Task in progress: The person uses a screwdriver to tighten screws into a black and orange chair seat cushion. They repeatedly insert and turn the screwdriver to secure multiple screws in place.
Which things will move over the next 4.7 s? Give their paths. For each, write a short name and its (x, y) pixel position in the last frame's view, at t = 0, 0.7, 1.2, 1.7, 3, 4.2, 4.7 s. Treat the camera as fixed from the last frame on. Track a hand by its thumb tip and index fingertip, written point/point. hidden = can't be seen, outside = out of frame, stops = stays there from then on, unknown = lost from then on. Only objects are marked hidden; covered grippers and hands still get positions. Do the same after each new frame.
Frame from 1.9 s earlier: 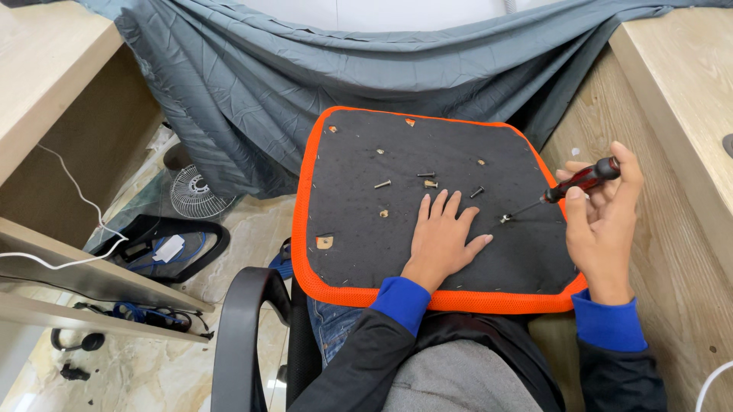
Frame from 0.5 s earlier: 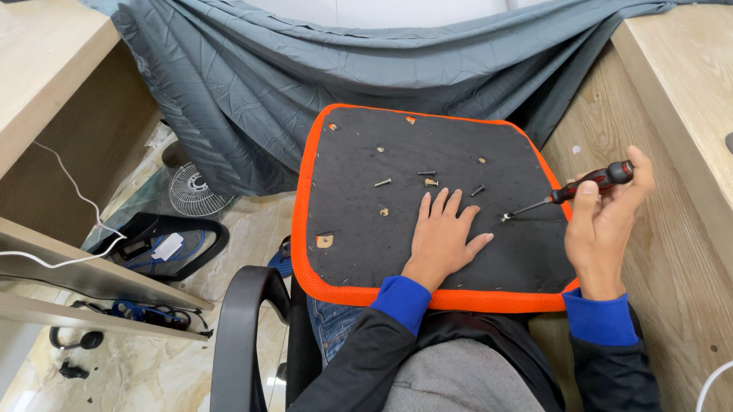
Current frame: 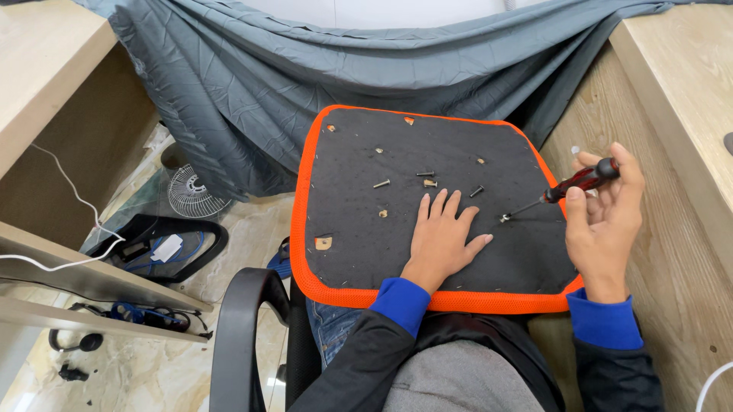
left hand: (489, 238)/(474, 207) (490, 239)/(474, 207) (489, 239)/(474, 208) (490, 240)/(474, 208) (508, 220)/(511, 210) (501, 217)/(511, 210) (502, 224)/(507, 207)
right hand: (575, 189)/(616, 157) (579, 192)/(620, 153) (567, 185)/(612, 156) (569, 190)/(606, 156) (552, 186)/(597, 150) (565, 183)/(599, 147) (574, 189)/(619, 148)

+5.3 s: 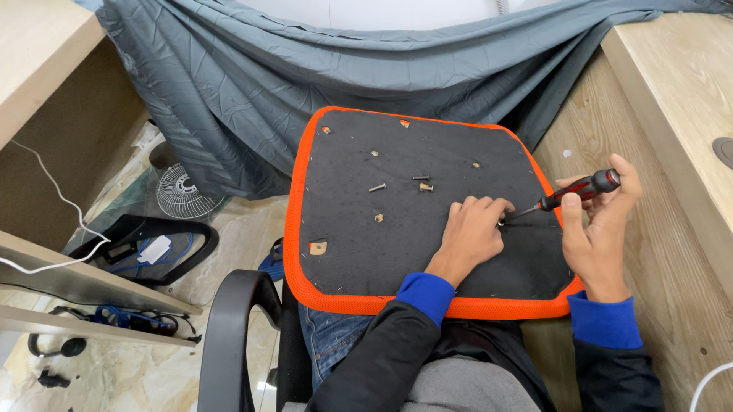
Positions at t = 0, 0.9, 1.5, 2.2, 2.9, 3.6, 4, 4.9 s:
left hand: (492, 228)/(509, 212) (488, 222)/(507, 214) (471, 207)/(483, 188) (490, 221)/(485, 193) stops
right hand: (565, 194)/(613, 161) (567, 192)/(616, 160) (575, 189)/(610, 156) (561, 191)/(601, 158) (560, 193)/(601, 157) (574, 188)/(612, 158) (574, 195)/(609, 156) (580, 194)/(612, 158)

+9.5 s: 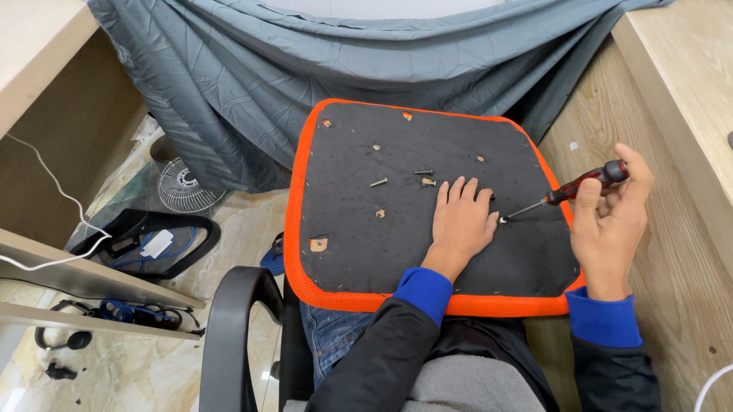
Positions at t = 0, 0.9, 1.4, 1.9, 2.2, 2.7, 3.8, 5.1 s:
left hand: (495, 216)/(487, 191) (494, 217)/(487, 191) (495, 216)/(487, 192) (494, 216)/(487, 193) (494, 216)/(487, 193) (494, 217)/(487, 194) (494, 216)/(486, 194) (515, 243)/(510, 213)
right hand: (588, 178)/(622, 148) (583, 185)/(619, 157) (574, 187)/(624, 155) (588, 185)/(631, 149) (587, 185)/(632, 150) (574, 189)/(621, 157) (570, 191)/(620, 162) (569, 185)/(604, 154)

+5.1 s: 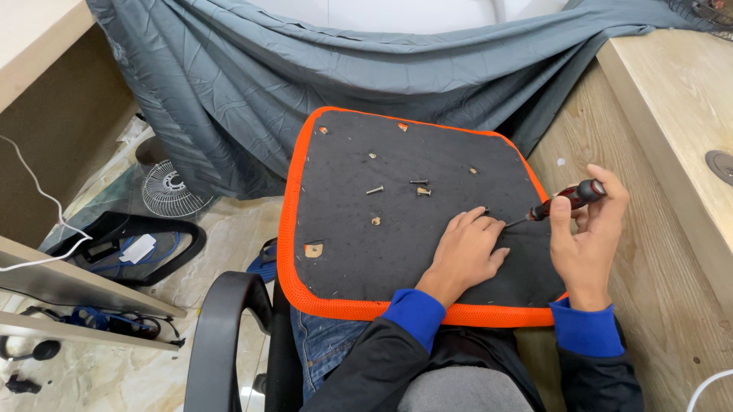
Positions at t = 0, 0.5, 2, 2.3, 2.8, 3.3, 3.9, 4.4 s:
left hand: (505, 252)/(501, 224) (503, 251)/(496, 244) (504, 261)/(497, 236) (504, 263)/(498, 237) (506, 262)/(499, 235) (505, 262)/(499, 235) (504, 262)/(498, 237) (499, 253)/(492, 228)

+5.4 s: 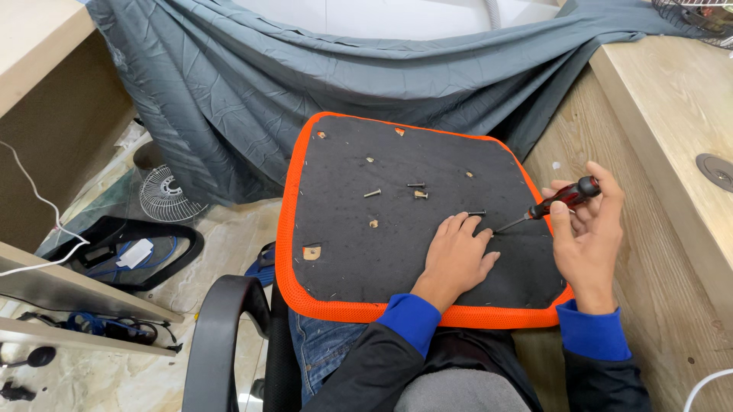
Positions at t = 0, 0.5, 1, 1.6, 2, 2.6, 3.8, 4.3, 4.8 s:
right hand: (557, 204)/(593, 170) (554, 199)/(586, 170) (562, 204)/(592, 171) (558, 202)/(593, 172) (560, 201)/(598, 173) (550, 206)/(585, 173) (541, 207)/(582, 171) (544, 207)/(578, 170) (547, 202)/(576, 172)

